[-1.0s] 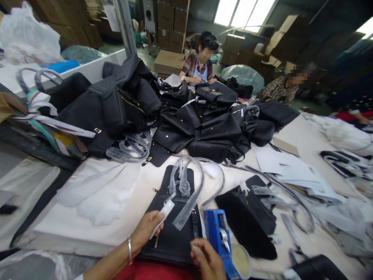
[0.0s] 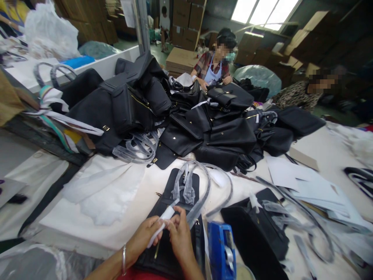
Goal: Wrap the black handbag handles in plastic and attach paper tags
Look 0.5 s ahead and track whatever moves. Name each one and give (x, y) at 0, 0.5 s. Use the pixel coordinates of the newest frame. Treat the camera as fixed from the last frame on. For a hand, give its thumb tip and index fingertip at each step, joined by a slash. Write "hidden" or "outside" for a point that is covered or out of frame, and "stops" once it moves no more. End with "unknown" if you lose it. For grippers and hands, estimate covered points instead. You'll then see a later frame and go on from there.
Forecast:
white paper sleeve for zipper pull: (164, 219) (156, 223)
right hand: (170, 221)/(174, 210) (164, 219)/(163, 213)

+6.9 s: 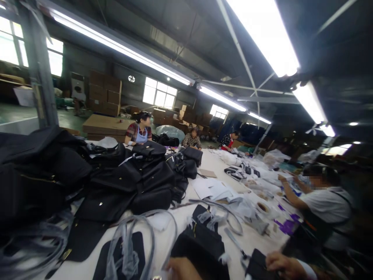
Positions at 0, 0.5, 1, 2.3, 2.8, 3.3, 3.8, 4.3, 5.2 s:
white wrapping paper for buckle: (168, 247) outside outside outside outside outside outside outside outside
plastic-covered handbag strap with buckle: (180, 229) (182, 229) (184, 228) (175, 227) (178, 228) (177, 227) (176, 227) (175, 224) (174, 222)

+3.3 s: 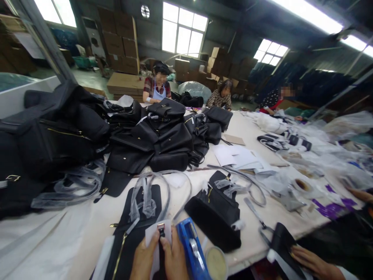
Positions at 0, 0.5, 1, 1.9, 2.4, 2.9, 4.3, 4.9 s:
white wrapping paper for buckle: (158, 239) (158, 240) (160, 241) (157, 241) (159, 240) (156, 238) (164, 232) (167, 240)
plastic-covered handbag strap with buckle: (189, 194) (189, 194) (187, 192) (186, 190) (186, 189) (185, 189) (182, 188) (182, 190)
left hand: (160, 231)/(161, 229) (159, 231)/(161, 227) (161, 231)/(162, 225) (158, 230)/(160, 225) (159, 231)/(163, 226) (159, 230)/(164, 227) (171, 238)/(172, 227) (171, 235)/(175, 232)
right hand: (166, 238)/(166, 227) (165, 238)/(166, 227) (164, 224)/(163, 228) (165, 232)/(163, 225) (167, 233)/(165, 230) (163, 238)/(162, 234) (166, 227)/(173, 230) (171, 228)/(175, 234)

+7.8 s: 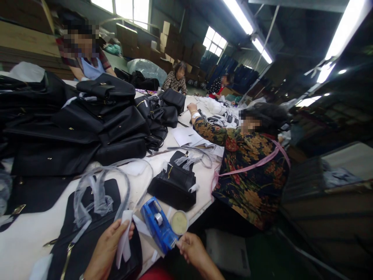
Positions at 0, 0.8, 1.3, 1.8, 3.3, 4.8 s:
white wrapping paper for buckle: (124, 236) (125, 236) (124, 236) (127, 232) (125, 218) (119, 234)
plastic-covered handbag strap with buckle: (150, 177) (152, 176) (151, 174) (143, 176) (138, 171) (147, 180)
left hand: (133, 222)/(132, 221) (132, 222)/(130, 221) (131, 220)/(132, 223) (133, 218)/(135, 224) (132, 221)/(134, 213) (119, 237)/(130, 229)
right hand: (178, 241)/(180, 247) (178, 242)/(180, 245) (173, 242)/(176, 246) (147, 229)/(145, 234) (124, 211)/(129, 216) (123, 241)/(123, 240)

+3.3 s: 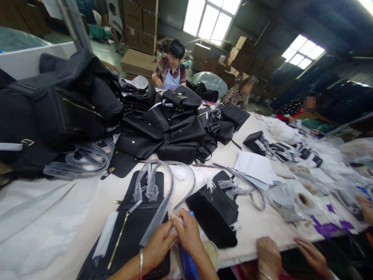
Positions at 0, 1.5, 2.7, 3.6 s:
white wrapping paper for buckle: (173, 226) (165, 237) (169, 239) (172, 240)
plastic-covered handbag strap with buckle: (193, 184) (198, 196) (198, 194) (200, 198)
left hand: (181, 235)/(182, 226) (166, 243)/(173, 238) (172, 242)/(173, 227) (177, 250)/(173, 251)
right hand: (173, 217)/(175, 224) (166, 246)/(165, 244) (171, 235)/(170, 240) (222, 269)/(217, 273)

